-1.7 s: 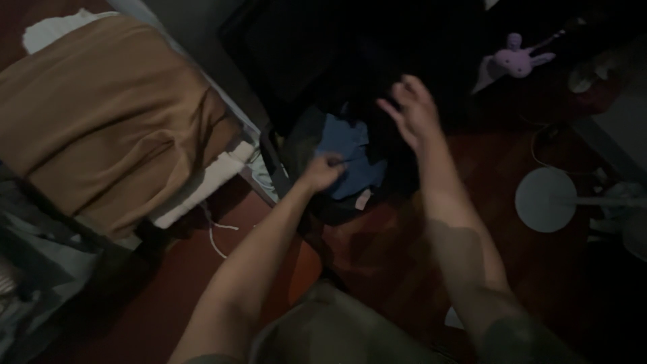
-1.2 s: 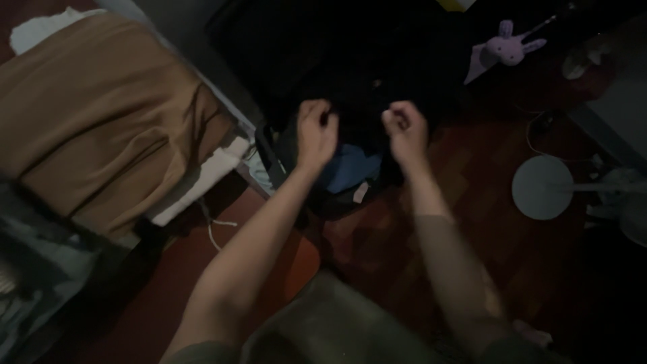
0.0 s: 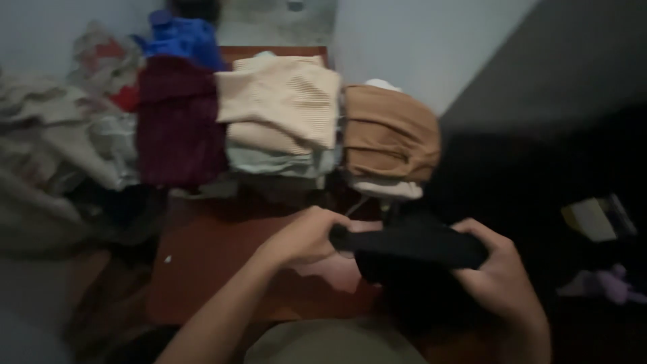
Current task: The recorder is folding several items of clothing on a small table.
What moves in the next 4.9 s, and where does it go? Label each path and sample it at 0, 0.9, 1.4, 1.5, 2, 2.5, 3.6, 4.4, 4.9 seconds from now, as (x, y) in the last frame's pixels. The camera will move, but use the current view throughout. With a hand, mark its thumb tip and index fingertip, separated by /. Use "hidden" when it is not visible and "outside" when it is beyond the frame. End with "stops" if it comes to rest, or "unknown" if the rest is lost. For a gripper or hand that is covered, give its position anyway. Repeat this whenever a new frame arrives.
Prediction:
black strappy garment: (414, 258) (310, 266) (302, 269) (294, 266) (280, 264) (291, 266) (303, 261) (299, 261) (270, 261)
left hand: (345, 252)/(352, 229) (231, 262)/(216, 251) (221, 252)/(216, 249) (214, 243)/(209, 238) (182, 263)/(181, 251) (320, 252)/(330, 238) (305, 284)/(308, 271) (228, 287)/(228, 273) (246, 259)/(251, 254)
right hand: (447, 264)/(448, 237) (233, 304)/(228, 293) (360, 286)/(370, 304) (362, 284)/(369, 304) (354, 295)/(351, 292) (372, 303)/(371, 313) (404, 275)/(396, 271) (415, 262)/(423, 264) (269, 314)/(265, 298)

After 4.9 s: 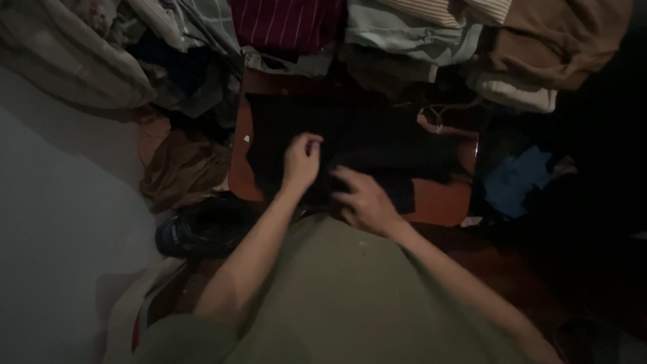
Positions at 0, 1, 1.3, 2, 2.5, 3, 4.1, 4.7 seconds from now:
black strappy garment: (349, 152) (328, 157) (308, 156) (309, 161) (322, 160) (340, 160) (340, 162) (330, 165)
left hand: (318, 145)/(322, 140) (274, 145)/(273, 132) (249, 180)/(227, 167) (238, 142)/(235, 135) (258, 166)/(261, 152) (276, 168)/(264, 155) (285, 161)/(263, 144) (298, 168)/(292, 147)
right hand: (346, 208)/(343, 192) (377, 179)/(375, 171) (372, 166)/(381, 153) (365, 159)/(370, 146) (383, 156)/(384, 156) (366, 192)/(370, 170) (401, 197)/(397, 190) (373, 128)/(374, 118)

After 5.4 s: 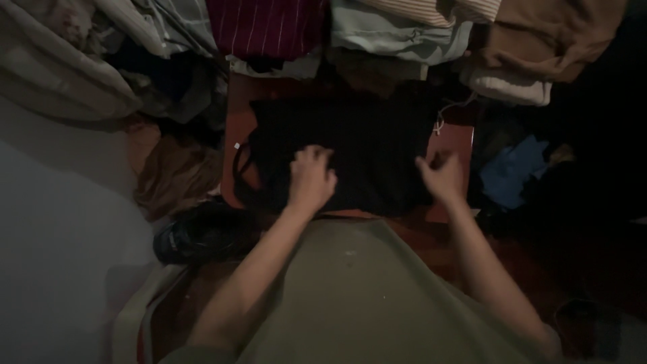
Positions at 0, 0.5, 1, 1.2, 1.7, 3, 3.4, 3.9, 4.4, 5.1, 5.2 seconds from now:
black strappy garment: (342, 155) (339, 156) (325, 156) (316, 141) (312, 147) (306, 163) (304, 161) (296, 162) (284, 155) (302, 149) (298, 153)
left hand: (331, 173)/(328, 151) (365, 178)/(374, 154) (414, 121)/(400, 117) (393, 141)/(380, 117) (299, 112)/(286, 96) (283, 186)/(263, 178) (287, 204)/(255, 216) (273, 208)/(278, 203) (273, 197)/(264, 168) (278, 140)/(260, 138) (269, 136)/(252, 128)
right hand: (418, 161)/(444, 150) (432, 183)/(432, 187) (390, 165)/(391, 151) (345, 183)/(341, 167) (289, 213)/(276, 186) (323, 231)/(312, 215) (322, 234)/(298, 206) (311, 222)/(295, 202) (302, 176)/(280, 161) (313, 142)/(315, 112) (315, 143)/(316, 113)

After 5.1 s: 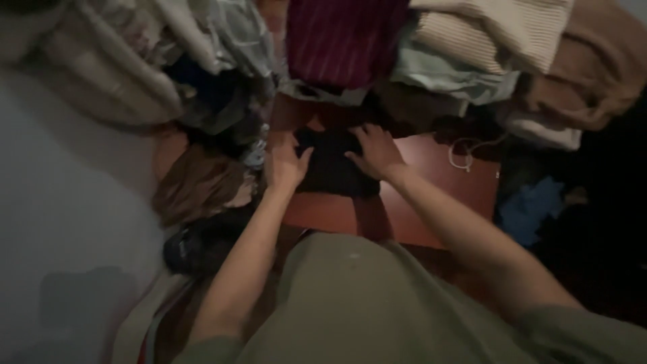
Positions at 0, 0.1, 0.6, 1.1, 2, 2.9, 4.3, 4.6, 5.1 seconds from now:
black strappy garment: (336, 162) (333, 165) (334, 165) (332, 167) (428, 199) (570, 44) (576, 46) stops
left hand: (315, 151)/(296, 148) (309, 146)/(295, 137) (308, 150)/(299, 156) (309, 190)/(303, 209) (430, 201)/(408, 174) (562, 24)/outside (507, 223)/(499, 220) (507, 223)/(513, 210) (514, 226)/(514, 209)
right hand: (348, 156)/(353, 128) (350, 157)/(354, 129) (348, 186)/(356, 160) (346, 170)/(355, 132) (462, 206)/(459, 197) (601, 45)/(635, 26) (536, 250)/(526, 245) (564, 235)/(554, 232) (548, 231)/(544, 230)

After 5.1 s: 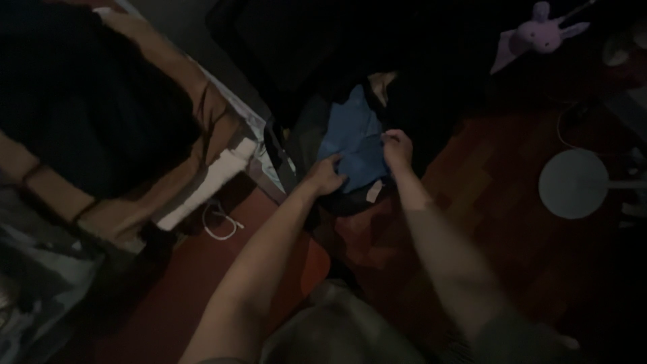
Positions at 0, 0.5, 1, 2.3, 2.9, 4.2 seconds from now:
dark navy garment: (406, 121) (399, 125) (366, 144) (209, 327) (199, 346) (177, 349)
left hand: (347, 176)/(340, 154) (363, 100)/(373, 105) (358, 110)/(350, 97) outside/(154, 346) (190, 361)/(179, 346) (170, 337)/(147, 335)
right hand: (384, 134)/(383, 134) (367, 138)/(365, 133) (379, 175)/(379, 171) (268, 254)/(275, 237) (224, 280)/(222, 259) (230, 337)/(230, 316)

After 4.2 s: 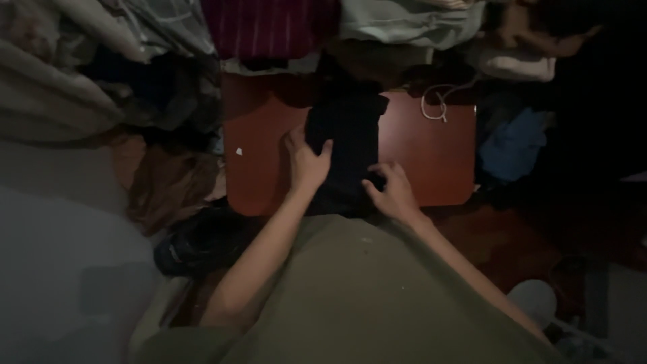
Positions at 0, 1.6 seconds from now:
dark navy garment: (344, 152) outside
left hand: (330, 140)/(303, 123) outside

